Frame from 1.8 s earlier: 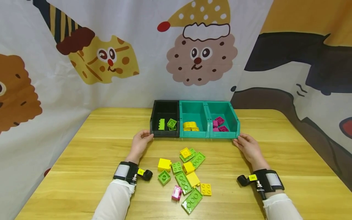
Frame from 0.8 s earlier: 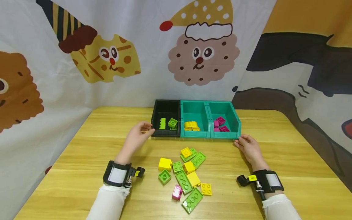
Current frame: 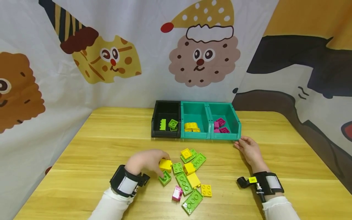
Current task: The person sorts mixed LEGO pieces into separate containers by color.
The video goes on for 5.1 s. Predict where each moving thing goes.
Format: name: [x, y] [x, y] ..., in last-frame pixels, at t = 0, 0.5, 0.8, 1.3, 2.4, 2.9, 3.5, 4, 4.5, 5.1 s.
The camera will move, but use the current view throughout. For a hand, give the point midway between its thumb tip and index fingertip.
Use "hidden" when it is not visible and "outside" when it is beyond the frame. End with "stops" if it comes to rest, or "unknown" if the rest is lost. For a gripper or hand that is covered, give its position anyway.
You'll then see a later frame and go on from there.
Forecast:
yellow toy brick: [166, 164] [167, 164] [167, 159] [173, 140] [189, 123] [191, 126] [188, 127] stops
left hand: [168, 170] [169, 167] [170, 160] [176, 141] [192, 123] [193, 127] [194, 126] [194, 124] [193, 145] [178, 166]

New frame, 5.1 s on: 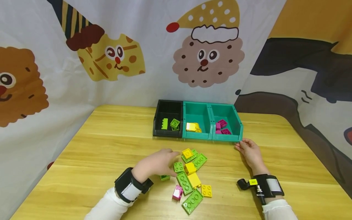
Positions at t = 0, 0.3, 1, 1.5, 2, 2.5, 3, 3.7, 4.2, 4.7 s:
green square brick: [165, 177] [165, 177] [167, 171] [166, 169] [167, 153] [165, 134] [167, 125] stops
left hand: [180, 166] [175, 176] [168, 175] [168, 174] [172, 156] [167, 133] [167, 126] [174, 125] [174, 124] [185, 137]

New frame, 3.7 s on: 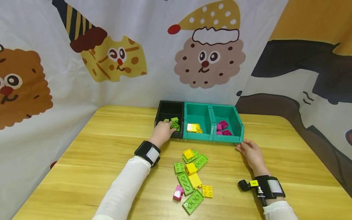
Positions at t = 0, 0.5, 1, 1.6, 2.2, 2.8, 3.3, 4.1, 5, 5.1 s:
small green studded brick: [179, 167] [179, 167] [179, 167] [179, 167] [180, 166] [180, 165] [180, 162] [175, 146] [173, 126] [173, 125]
left hand: [175, 125] [175, 125] [185, 138] [186, 156] [184, 169] [183, 169] [183, 167] [179, 148] [175, 125] [175, 125]

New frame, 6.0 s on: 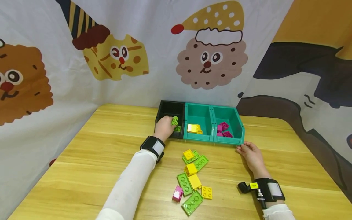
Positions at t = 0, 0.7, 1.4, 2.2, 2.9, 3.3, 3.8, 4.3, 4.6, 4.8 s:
left hand: [176, 123] [174, 122] [179, 125] [188, 137] [186, 156] [188, 172] [188, 196] [185, 203] [183, 200] [183, 200]

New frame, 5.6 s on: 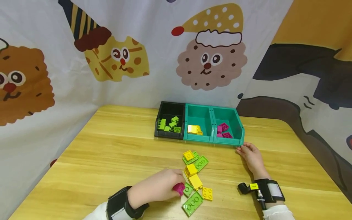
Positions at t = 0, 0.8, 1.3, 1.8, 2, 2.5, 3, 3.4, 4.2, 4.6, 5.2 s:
pink toy brick: [179, 189] [209, 156] [215, 133] [219, 129] [221, 132] stops
left hand: [184, 193] [212, 157] [218, 134] [222, 132] [224, 135] [224, 134] [226, 136] [219, 138] [220, 141] [212, 144] [203, 159]

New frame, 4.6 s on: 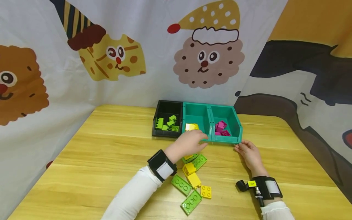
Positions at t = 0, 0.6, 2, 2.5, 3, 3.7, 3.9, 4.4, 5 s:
small yellow toy brick: [189, 169] [189, 169] [192, 168] [193, 166] [195, 163] [198, 132] [200, 130] stops
left hand: [210, 143] [201, 158] [197, 171] [199, 169] [201, 164] [203, 134] [204, 131] [207, 129] [204, 130]

